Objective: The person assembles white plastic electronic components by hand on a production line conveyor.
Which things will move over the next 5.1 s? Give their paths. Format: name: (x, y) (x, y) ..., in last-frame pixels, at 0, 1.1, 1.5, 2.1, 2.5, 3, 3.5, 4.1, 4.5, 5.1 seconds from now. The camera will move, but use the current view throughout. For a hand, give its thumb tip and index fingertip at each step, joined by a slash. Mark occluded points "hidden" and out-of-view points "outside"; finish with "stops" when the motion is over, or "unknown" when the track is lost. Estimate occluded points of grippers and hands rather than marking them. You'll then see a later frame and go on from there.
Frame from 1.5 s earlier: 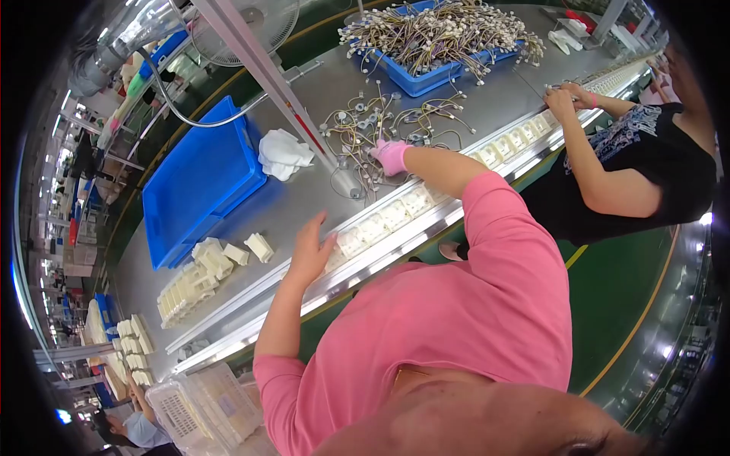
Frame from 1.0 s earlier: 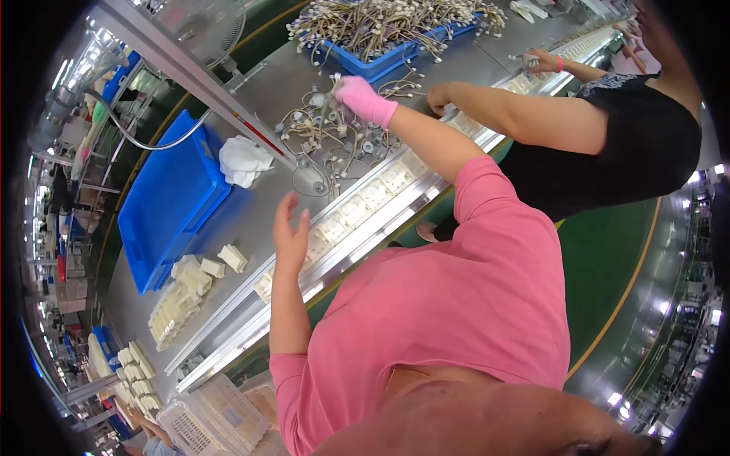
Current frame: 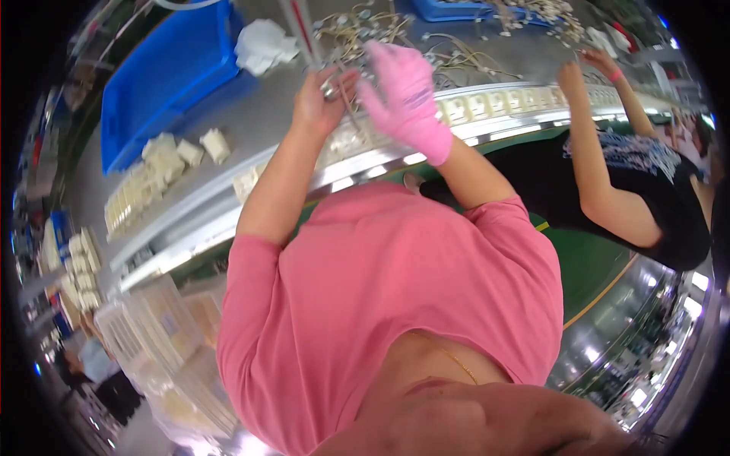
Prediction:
small round motor with wire lead: (332, 88) (334, 177) (333, 196) (325, 196) (323, 194) (327, 164) (394, 112) (407, 163) (416, 172) (416, 172)
small round motor with wire lead: hidden hidden hidden hidden hidden hidden hidden (383, 81) (457, 69) (417, 70)
left hand: (320, 72)/(339, 68) (334, 177)/(324, 180) (331, 195)/(325, 190) (324, 199)/(321, 189) (318, 193)/(314, 190) (325, 150)/(322, 144) (385, 111)/(386, 106) (400, 155)/(395, 152) (407, 156)/(407, 142) (403, 118)/(414, 125)
right hand: (358, 83)/(362, 53) (347, 186)/(339, 173) (343, 203)/(337, 191) (324, 191)/(314, 180) (338, 188)/(324, 182) (340, 153)/(333, 149) (403, 114)/(406, 107) (398, 101)/(387, 94) (458, 63)/(454, 68) (432, 54)/(419, 50)

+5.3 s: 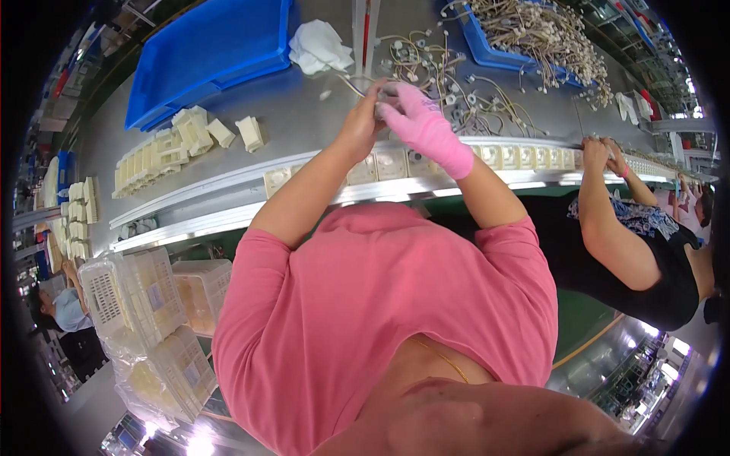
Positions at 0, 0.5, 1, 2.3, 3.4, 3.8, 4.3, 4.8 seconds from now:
small round motor with wire lead: (382, 103) (371, 99) (349, 162) (358, 193) (363, 187) (366, 186) (366, 192) (357, 196)
small round motor with wire lead: hidden hidden hidden hidden hidden hidden (371, 119) (325, 171)
left hand: (372, 88)/(388, 86) (362, 80)/(359, 100) (347, 162)/(339, 159) (354, 194)/(354, 192) (357, 190)/(355, 185) (357, 188)/(355, 182) (357, 189)/(353, 185) (324, 155)/(333, 163)
right hand: (382, 107)/(383, 91) (372, 112)/(369, 90) (361, 171)/(361, 155) (376, 192)/(358, 180) (374, 185)/(371, 176) (372, 177)/(369, 169) (366, 118)/(366, 110) (320, 123)/(311, 103)

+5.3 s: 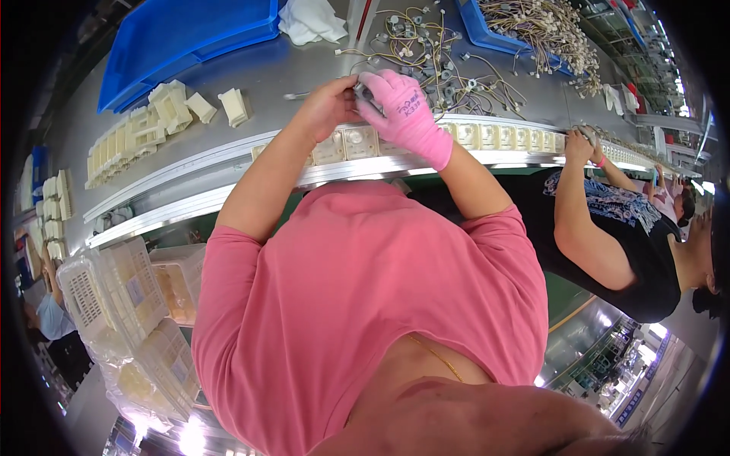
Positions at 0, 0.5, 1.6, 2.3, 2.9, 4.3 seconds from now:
small round motor with wire lead: (362, 93) (350, 132) (351, 141) (358, 128) (365, 131) (362, 137)
left hand: (352, 76)/(369, 85) (350, 133)/(341, 132) (347, 137)/(347, 130) (352, 129)/(349, 124) (360, 127)/(358, 123) (362, 106)/(366, 112)
right hand: (366, 101)/(365, 73) (361, 144)/(365, 130) (358, 145)/(343, 123) (366, 130)/(367, 118) (377, 130)/(376, 120) (366, 35)/(375, 12)

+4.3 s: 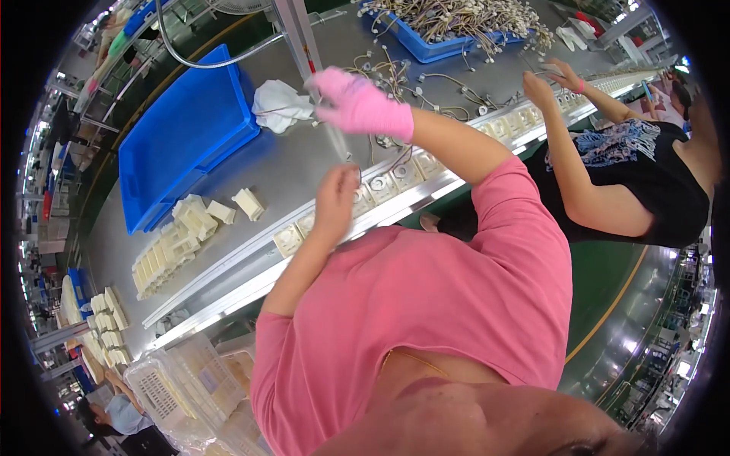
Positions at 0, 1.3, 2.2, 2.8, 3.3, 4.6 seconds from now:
small round motor with wire lead: (351, 171) (326, 207) stops
left hand: (345, 170)/(352, 173) (327, 209)/(322, 203) (322, 211)/(320, 204) (327, 207)/(323, 206) (328, 204)/(322, 201) (329, 202)/(325, 198)
right hand: (321, 108)/(318, 85) (338, 218)/(339, 207) (334, 219)/(334, 209) (345, 205)/(336, 196) (349, 206)/(340, 189) (339, 177)/(336, 167)

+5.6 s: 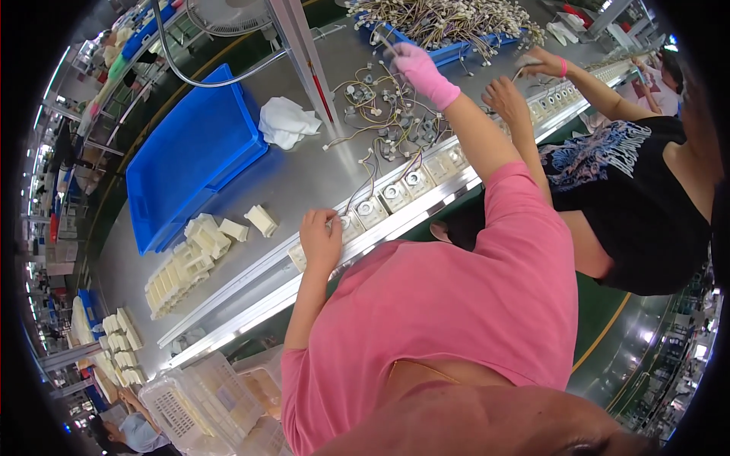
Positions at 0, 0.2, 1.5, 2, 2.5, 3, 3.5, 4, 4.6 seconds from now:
small round motor with wire lead: (396, 64) (331, 103) (315, 244) (319, 240) (317, 243) (319, 239) stops
left hand: (336, 218)/(332, 214) (326, 197)/(305, 170) (316, 238)/(311, 235) (319, 238)/(315, 230) (322, 239)/(317, 231) (321, 240)/(318, 231) (323, 233)/(319, 228) stops
right hand: (394, 65)/(387, 61) (336, 88)/(320, 80) (336, 239)/(324, 230) (334, 244)/(324, 235) (330, 244)/(329, 238) (336, 243)/(334, 235) (332, 231)/(322, 221) (332, 230)/(331, 217) (339, 225)/(332, 215)

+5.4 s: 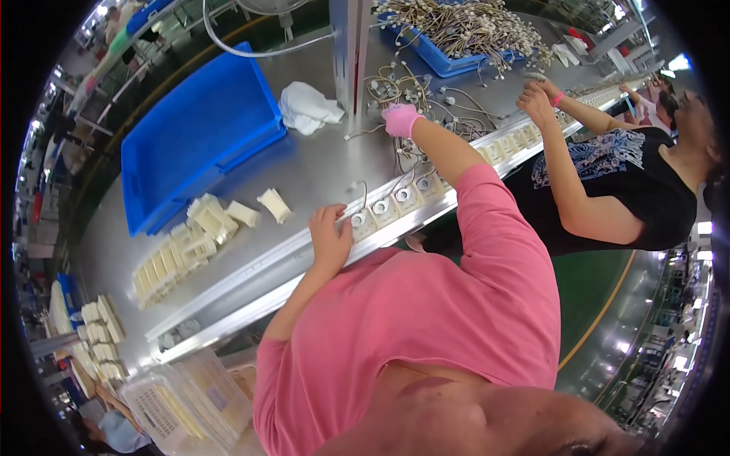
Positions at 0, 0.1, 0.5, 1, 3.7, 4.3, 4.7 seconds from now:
small round motor with wire lead: (388, 121) (391, 122) (411, 101) (354, 124) (333, 228) (324, 237) (330, 225)
left hand: (347, 220)/(343, 211) (345, 220)/(342, 210) (336, 215)/(338, 206) (321, 179)/(311, 153) (330, 231)/(328, 221) (329, 235)/(330, 228) (330, 228)/(326, 225)
right hand: (388, 128)/(386, 118) (396, 130)/(393, 121) (407, 104)/(410, 106) (356, 118)/(348, 124) (342, 236)/(335, 224) (337, 244)/(315, 234) (350, 230)/(337, 217)

